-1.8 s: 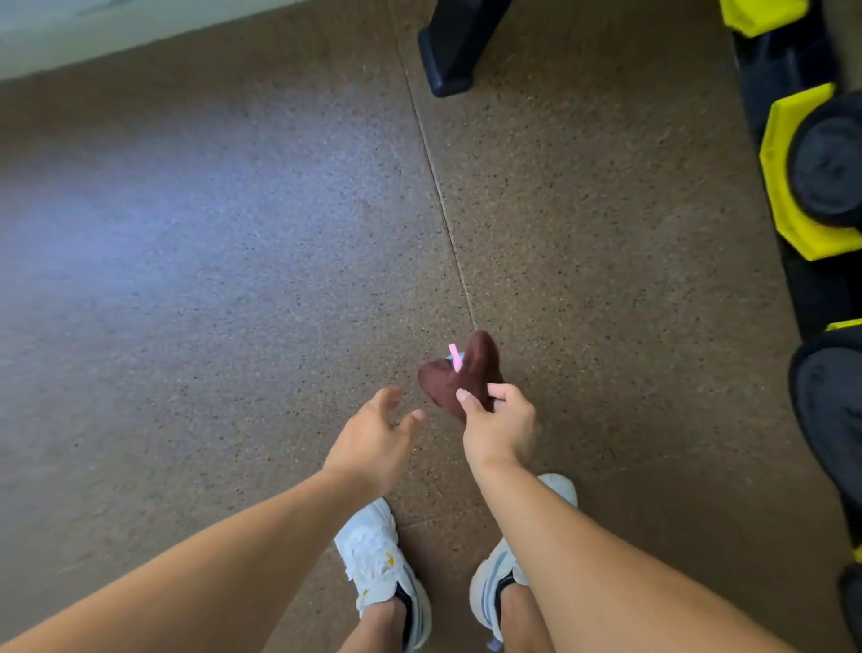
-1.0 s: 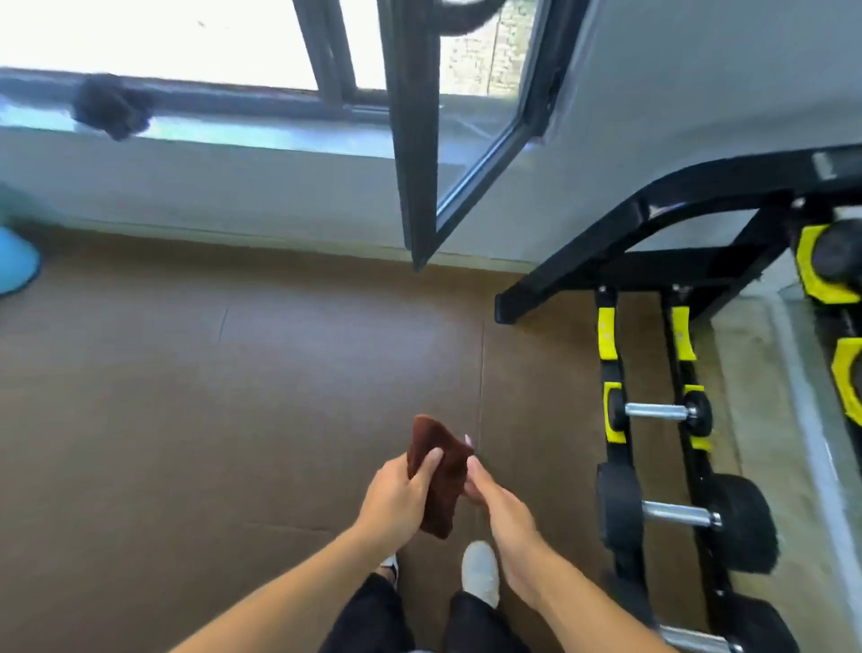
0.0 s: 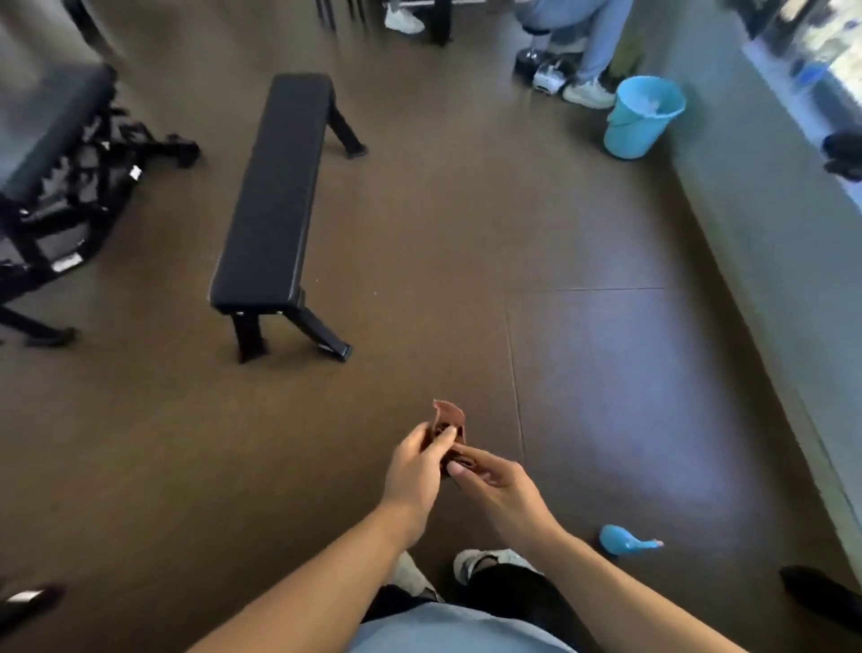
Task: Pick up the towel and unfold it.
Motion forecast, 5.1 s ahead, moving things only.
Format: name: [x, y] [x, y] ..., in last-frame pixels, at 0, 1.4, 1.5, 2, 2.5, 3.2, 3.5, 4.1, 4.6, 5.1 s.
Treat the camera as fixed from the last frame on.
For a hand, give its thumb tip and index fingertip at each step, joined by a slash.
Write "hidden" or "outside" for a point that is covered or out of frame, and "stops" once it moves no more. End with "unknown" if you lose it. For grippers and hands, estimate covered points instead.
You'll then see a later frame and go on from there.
brown towel: [450, 436] [141, 273] [135, 252] [123, 184] [102, 139] [134, 121] [133, 143] [143, 166] [97, 119] [112, 108]
left hand: [452, 429]/[458, 430] [145, 258]/[151, 254] [138, 238]/[145, 236] [103, 173]/[120, 181] [95, 133]/[108, 134] [116, 127]/[129, 124] [99, 177]/[97, 185] [73, 204]/[68, 212] [83, 122]/[73, 112] [101, 111]/[91, 97]
right hand: [451, 465]/[442, 444] [146, 247]/[136, 240] [140, 226]/[135, 217] [119, 160]/[111, 157] [113, 119]/[99, 110] [120, 96]/[124, 90] [154, 110]/[152, 100] [182, 142]/[177, 137] [104, 110]/[86, 109] [104, 101]/[91, 88]

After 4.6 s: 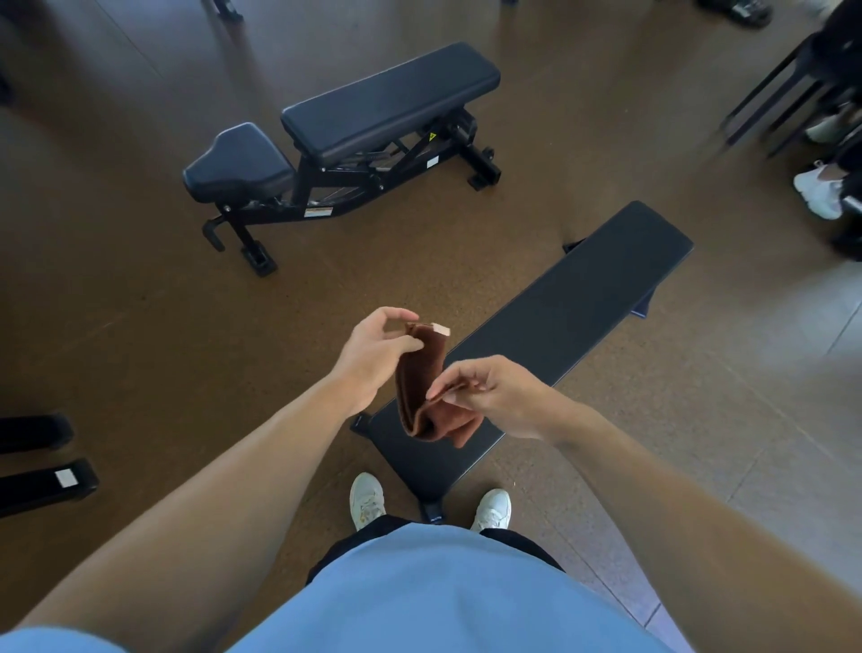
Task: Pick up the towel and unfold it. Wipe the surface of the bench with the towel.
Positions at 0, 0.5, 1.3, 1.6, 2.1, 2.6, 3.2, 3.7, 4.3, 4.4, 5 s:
brown towel: [430, 393] [459, 387] [448, 389] [428, 356] [414, 370] [428, 424] [435, 454] [422, 444] [431, 456] [444, 463] [424, 410]
left hand: [416, 347]/[418, 322] [445, 363]/[450, 342] [404, 370]/[418, 371] [389, 346]/[394, 345] [406, 407]/[414, 402] [421, 449]/[420, 443] [386, 446]/[369, 441] [379, 457]/[373, 453] [387, 447]/[376, 448] [395, 446]/[382, 442] [438, 468]/[385, 437]
right hand: [447, 396]/[428, 400] [459, 370]/[461, 332] [468, 350]/[474, 348] [451, 331]/[458, 337] [455, 383]/[456, 385] [448, 418]/[445, 416] [424, 490]/[404, 462] [409, 470]/[388, 454] [421, 483]/[402, 464] [435, 491]/[416, 474] [411, 430]/[398, 409]

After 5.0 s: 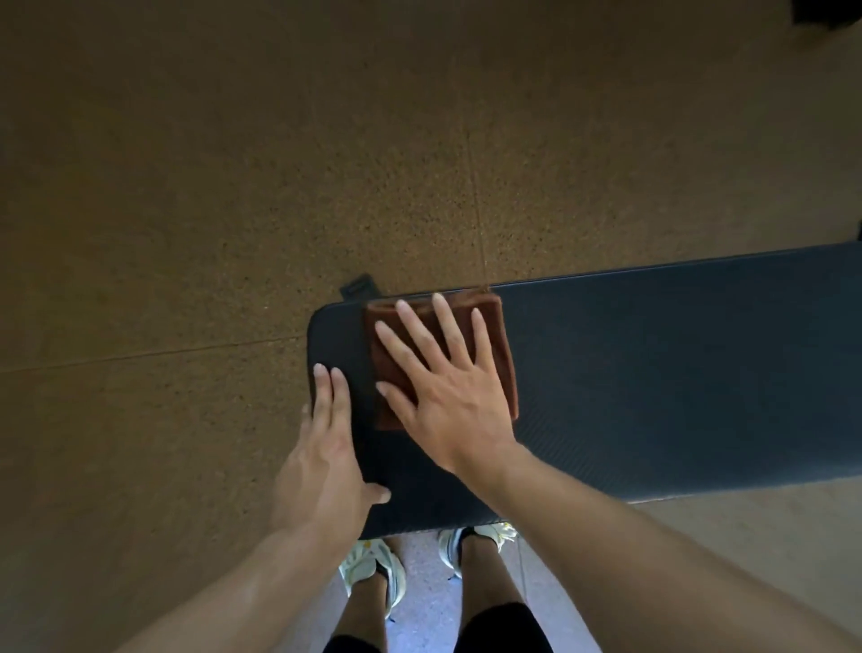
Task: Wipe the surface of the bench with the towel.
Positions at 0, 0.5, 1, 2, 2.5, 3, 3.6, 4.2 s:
brown towel: [440, 359] [466, 389] [470, 435] [523, 475] [539, 341] [599, 374] [680, 459] [702, 385]
left hand: [396, 485]/[327, 364] [397, 482]/[331, 361] [395, 483]/[327, 362] [476, 534]/[402, 453] [531, 541]/[428, 453] [533, 550]/[436, 447] [630, 508]/[569, 366] [676, 508]/[569, 361]
right hand: [388, 382]/[389, 324] [421, 421]/[399, 371] [430, 488]/[417, 425] [485, 484]/[501, 423] [505, 350]/[508, 298] [567, 367]/[570, 316] [651, 487]/[643, 433] [671, 434]/[668, 371]

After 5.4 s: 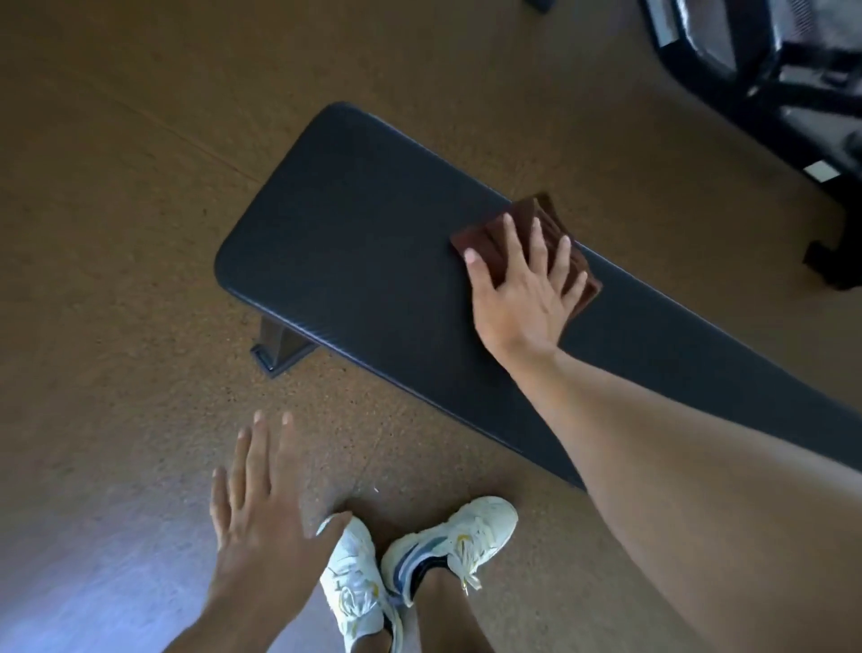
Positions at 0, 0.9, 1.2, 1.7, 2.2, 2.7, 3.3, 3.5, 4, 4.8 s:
brown towel: [527, 259] [720, 332] [697, 512] [777, 383] [804, 381] [737, 436] [767, 536] [832, 489] [818, 580] outside
left hand: [353, 509]/[283, 405] [624, 483]/[636, 400] [638, 474]/[666, 396] [696, 494]/[640, 382] [705, 491]/[644, 381] [670, 501]/[621, 425] [693, 566]/[699, 501] [784, 545]/[797, 486] [776, 558]/[762, 460] outside
right hand: [472, 250]/[505, 217] [694, 307]/[712, 287] [657, 549]/[671, 495] [734, 415]/[754, 371] [774, 397]/[789, 355] [707, 472]/[713, 408] [742, 565]/[748, 510] [811, 469]/[851, 442] [781, 624]/[810, 563] outside

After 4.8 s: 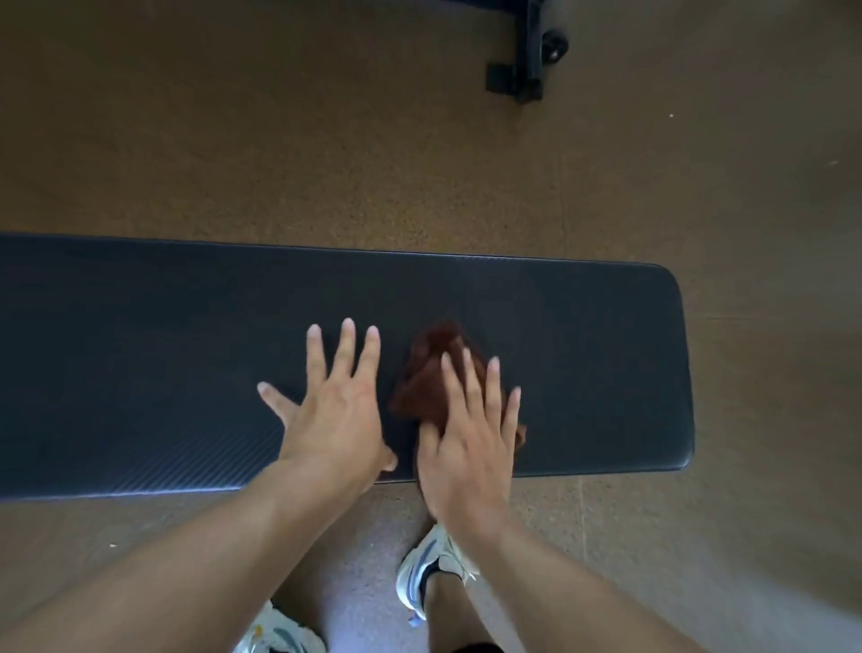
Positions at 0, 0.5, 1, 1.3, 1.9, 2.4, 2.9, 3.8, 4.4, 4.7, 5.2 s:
brown towel: [453, 388] [523, 414] [552, 290] [559, 359] [545, 413] [375, 380] [624, 355] [718, 494] [855, 333] [701, 350] [638, 373]
left hand: [399, 450]/[365, 317] [464, 434]/[445, 294] [465, 433]/[445, 297] [469, 429]/[449, 292] [468, 429]/[449, 293] [338, 494]/[299, 427] [535, 474]/[518, 398] [697, 403]/[681, 409] [726, 295]/[715, 292] [618, 301]/[592, 287] [566, 432]/[545, 295]
right hand: [432, 422]/[444, 355] [507, 465]/[508, 397] [530, 328]/[535, 275] [538, 399]/[545, 334] [530, 447]/[519, 400] [349, 427]/[340, 377] [595, 342]/[625, 309] [751, 464]/[691, 444] outside [708, 488]/[682, 447] [599, 338]/[623, 293]

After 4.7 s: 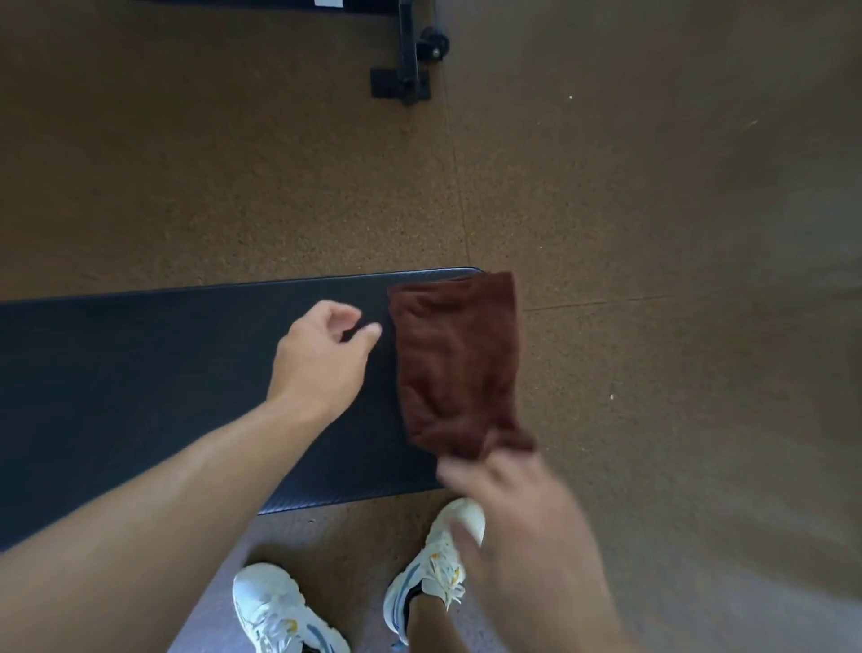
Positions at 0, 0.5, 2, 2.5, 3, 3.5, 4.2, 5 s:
brown towel: [458, 364] [450, 385] [136, 400] [455, 398] [425, 421] outside [98, 384] [452, 425]
left hand: [376, 320]/[361, 306] [370, 456]/[333, 317] [65, 477]/[12, 380] [284, 465]/[269, 338] [287, 465]/[282, 338] outside [49, 455]/outside [217, 467]/[219, 320]
right hand: [449, 513]/[433, 469] [403, 354]/[436, 302] [84, 377]/[91, 330] [449, 363]/[478, 326] [393, 411]/[438, 375] outside [58, 363]/[64, 317] [463, 385]/[512, 372]

